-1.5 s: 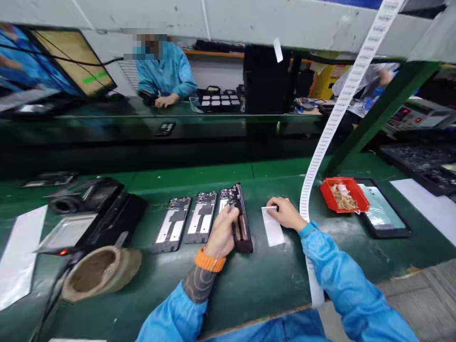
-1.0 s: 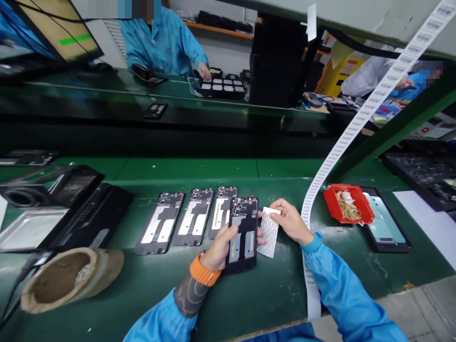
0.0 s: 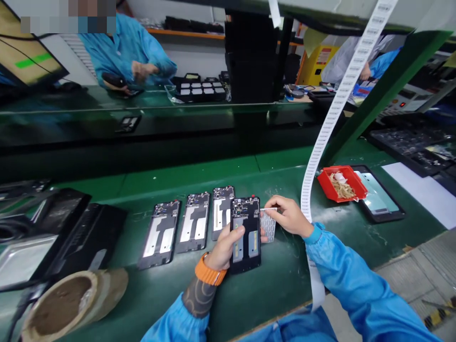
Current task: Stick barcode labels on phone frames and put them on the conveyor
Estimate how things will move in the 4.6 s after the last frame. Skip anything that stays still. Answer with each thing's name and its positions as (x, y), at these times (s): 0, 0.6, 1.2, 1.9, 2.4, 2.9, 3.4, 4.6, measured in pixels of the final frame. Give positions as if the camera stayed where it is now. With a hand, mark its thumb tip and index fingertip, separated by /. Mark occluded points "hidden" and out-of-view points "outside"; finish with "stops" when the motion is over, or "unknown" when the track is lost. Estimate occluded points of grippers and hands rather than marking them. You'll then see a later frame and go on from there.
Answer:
left hand: (245, 227)/(256, 214) (232, 208)/(262, 208) (228, 206)/(260, 206) (241, 207)/(266, 206) (234, 209)/(261, 210) (234, 210)/(259, 205) (244, 216)/(263, 215) (243, 213)/(262, 211)

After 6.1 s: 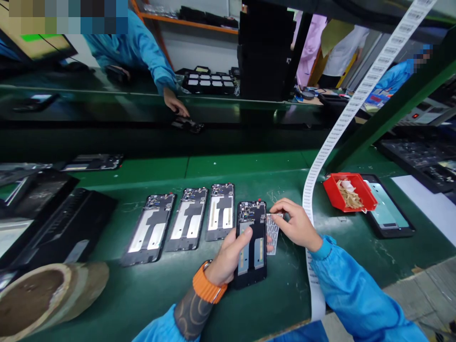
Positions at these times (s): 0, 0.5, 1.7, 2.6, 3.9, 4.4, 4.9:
black phone frame: (252, 243) (252, 228) (238, 222) (240, 229) (240, 229) (248, 235) (248, 235)
left hand: (254, 227)/(263, 219) (239, 205)/(260, 209) (216, 196)/(234, 205) (212, 203)/(247, 199) (223, 205)/(246, 202) (235, 209)/(253, 206) (235, 209)/(252, 203)
right hand: (273, 215)/(271, 215) (280, 207)/(281, 210) (254, 233)/(262, 238) (283, 200)/(284, 203) (310, 206)/(309, 202) (307, 214)/(302, 208) (308, 214)/(301, 214)

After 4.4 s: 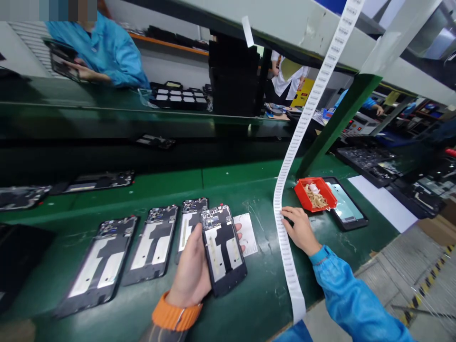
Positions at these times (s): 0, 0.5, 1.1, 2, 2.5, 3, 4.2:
black phone frame: (224, 249) (224, 248) (221, 245) (182, 252) (190, 251) (208, 240) (223, 250)
small barcode label: hidden hidden hidden (213, 270) (190, 306) hidden hidden
left hand: (208, 223)/(229, 218) (209, 224)/(228, 215) (195, 221)/(223, 212) (194, 226)/(202, 229) (204, 227)/(205, 235) (188, 221)/(200, 226) (202, 221)/(233, 220)
right hand: (283, 219)/(278, 214) (283, 219)/(278, 220) (287, 221)/(287, 225) (213, 268)/(222, 259) (193, 298)/(205, 295) (221, 245)/(224, 241) (235, 235)/(232, 238)

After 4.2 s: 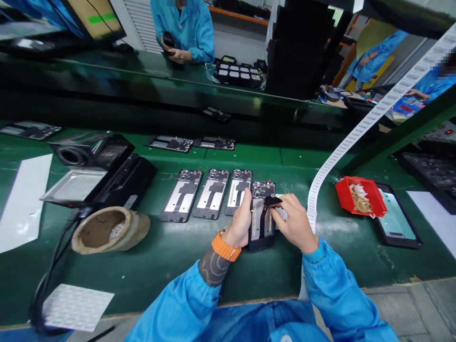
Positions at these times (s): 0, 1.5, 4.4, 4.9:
black phone frame: (262, 216) (251, 208) (233, 103) (233, 103)
black phone frame: (171, 143) (171, 143) (264, 210) (260, 216)
left hand: (250, 188)/(273, 194) (236, 186)/(264, 188) (257, 192)/(266, 192) unknown
right hand: (274, 207)/(270, 209) (304, 209)/(303, 214) (270, 208)/(271, 188) unknown

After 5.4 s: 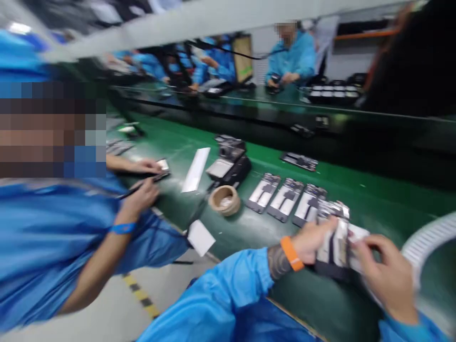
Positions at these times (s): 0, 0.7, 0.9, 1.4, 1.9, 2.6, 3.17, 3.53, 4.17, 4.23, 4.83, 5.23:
black phone frame: (333, 239) (338, 243) (335, 242) (337, 245) (335, 250) (389, 265) (400, 270) (402, 271) (360, 225) (336, 210) (330, 209) (341, 203)
small barcode label: hidden hidden hidden hidden hidden hidden hidden hidden (426, 253) (387, 238) (325, 235) hidden
left hand: (337, 216)/(345, 230) (328, 212)/(356, 233) (325, 212)/(353, 234) (325, 212)/(352, 224) (325, 215)/(342, 223) (375, 228)/(405, 268) (380, 227)/(418, 267) (380, 226)/(421, 269) (352, 195)/(377, 215) (343, 192)/(360, 204) (339, 191)/(345, 200) (318, 179)/(332, 195)
right hand: (351, 244)/(345, 239) (347, 238)/(346, 242) (348, 241)/(349, 250) (337, 236)/(330, 232) (340, 245)/(343, 253) outside (406, 284)/(400, 269) (407, 286)/(395, 273) (431, 259)/(429, 258) (394, 243)/(392, 242) (326, 233)/(329, 239) (350, 236)/(353, 225)

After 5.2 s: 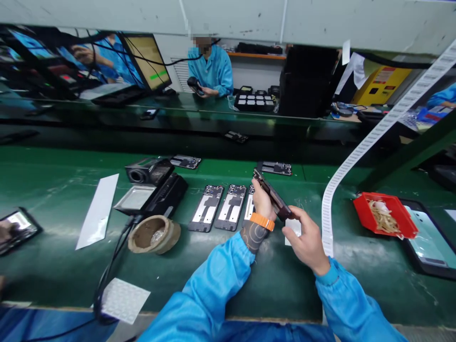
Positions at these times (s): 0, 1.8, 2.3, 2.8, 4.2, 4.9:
black phone frame: (273, 197) hidden (268, 128) stops
black phone frame: (274, 168) (274, 168) (312, 163) (333, 216) (335, 236) (333, 238)
right hand: (285, 222)/(286, 211) (318, 204)/(312, 206) (322, 203)/(317, 202) (311, 206)/(306, 203) (333, 249)/(324, 241) (332, 249)/(323, 241)

